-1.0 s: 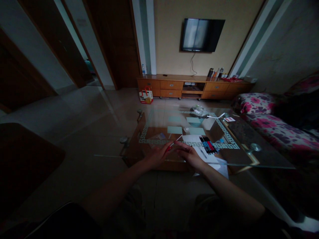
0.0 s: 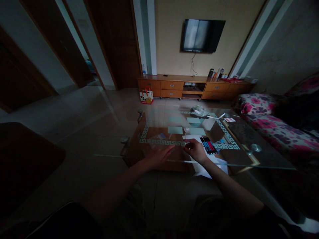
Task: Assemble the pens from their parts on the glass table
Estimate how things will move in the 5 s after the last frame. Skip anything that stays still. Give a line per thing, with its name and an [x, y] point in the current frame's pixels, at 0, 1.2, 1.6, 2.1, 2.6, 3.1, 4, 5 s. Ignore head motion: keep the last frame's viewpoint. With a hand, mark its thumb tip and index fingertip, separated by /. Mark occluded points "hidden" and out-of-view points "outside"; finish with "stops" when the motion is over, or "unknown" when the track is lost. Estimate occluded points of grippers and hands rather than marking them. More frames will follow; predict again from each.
left hand: [170, 154]/[175, 146] [171, 155]/[172, 148] [172, 158]/[171, 153] [170, 148]/[170, 145] [168, 145]/[167, 141] [168, 148]/[167, 147] [171, 149]/[168, 151] [166, 153]/[164, 153]
right hand: [184, 148]/[184, 141] [181, 150]/[177, 146] [174, 150]/[172, 154] [176, 150]/[176, 149] [176, 152]/[176, 149] [179, 147]/[180, 145] [176, 152]/[174, 152] [194, 144]/[190, 142]

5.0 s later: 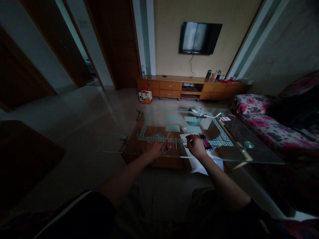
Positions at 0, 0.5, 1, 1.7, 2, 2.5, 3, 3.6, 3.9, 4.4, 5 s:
left hand: [163, 148]/[162, 149] [165, 150]/[170, 144] [163, 151]/[166, 148] [164, 148]/[164, 144] [166, 147]/[164, 145] [166, 147]/[165, 145] [168, 149]/[167, 146] [171, 155]/[171, 151] [171, 154]/[172, 150] [171, 153]/[171, 149] [170, 150]/[169, 147]
right hand: [189, 139]/[186, 138] [196, 141]/[192, 136] [187, 141]/[185, 138] [175, 152]/[167, 149] [174, 152]/[167, 151] unknown

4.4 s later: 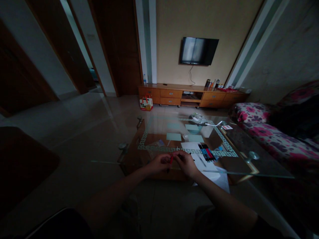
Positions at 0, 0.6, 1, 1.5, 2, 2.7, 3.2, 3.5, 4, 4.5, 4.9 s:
white pen refill: [177, 153] [177, 153] [177, 153] [177, 153] [178, 154] [177, 159] [177, 159] [182, 155] [185, 145] [182, 155] [180, 154]
right hand: [175, 156]/[172, 156] [195, 142]/[193, 142] [186, 155]/[183, 154] unknown

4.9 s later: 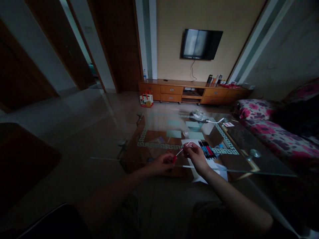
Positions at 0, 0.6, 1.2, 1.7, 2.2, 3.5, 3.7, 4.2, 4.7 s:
white pen refill: [180, 152] [179, 154] [179, 155] [178, 155] [178, 155] [177, 155] [177, 154] [173, 154] [172, 152]
left hand: [176, 166]/[177, 161] [176, 167]/[178, 162] [177, 165]/[177, 167] [177, 165]/[176, 168] [177, 169]/[177, 165] [177, 167]/[177, 164] [176, 167]/[177, 163] [175, 163]/[175, 159] [173, 161]/[173, 157]
right hand: [185, 147]/[185, 147] [181, 151]/[180, 150] [181, 150]/[181, 153] [180, 152]/[179, 155] [178, 154]/[178, 156] [177, 157]/[176, 159] [178, 156]/[177, 158] [194, 145]/[192, 144] [190, 150]/[189, 147]

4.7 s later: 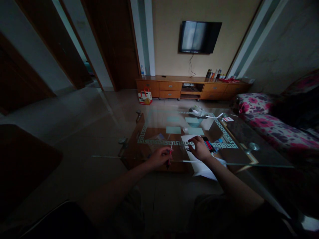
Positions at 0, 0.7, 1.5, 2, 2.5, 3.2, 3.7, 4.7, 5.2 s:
white pen refill: [171, 147] [172, 147] [172, 147] [174, 150] [176, 151] stops
left hand: [173, 156]/[173, 152] [174, 157]/[174, 153] [174, 157]/[174, 153] [175, 160]/[176, 156] [175, 162]/[177, 157] stops
right hand: [189, 145]/[188, 142] [184, 150]/[180, 146] [182, 142]/[182, 142] [182, 144]/[183, 142] [180, 146]/[181, 144] [179, 148]/[180, 145] [179, 148]/[180, 145] [177, 151]/[177, 147] [177, 152]/[176, 148]

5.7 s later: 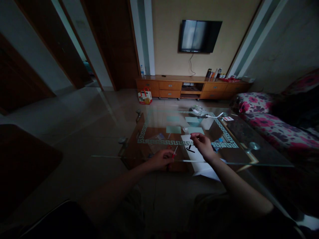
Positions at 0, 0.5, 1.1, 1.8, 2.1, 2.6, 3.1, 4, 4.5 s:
black pen grip section: [190, 151] [190, 151] [191, 150] [190, 146] [187, 142] [183, 145] [183, 146] [183, 148] [180, 150]
right hand: [192, 137]/[191, 136] [195, 147]/[192, 142] [195, 152]/[192, 146] [197, 147]/[192, 142] [193, 144]/[189, 140] [189, 146]/[185, 144] [189, 147]/[184, 144] [187, 147]/[183, 146] [186, 149]/[181, 148]

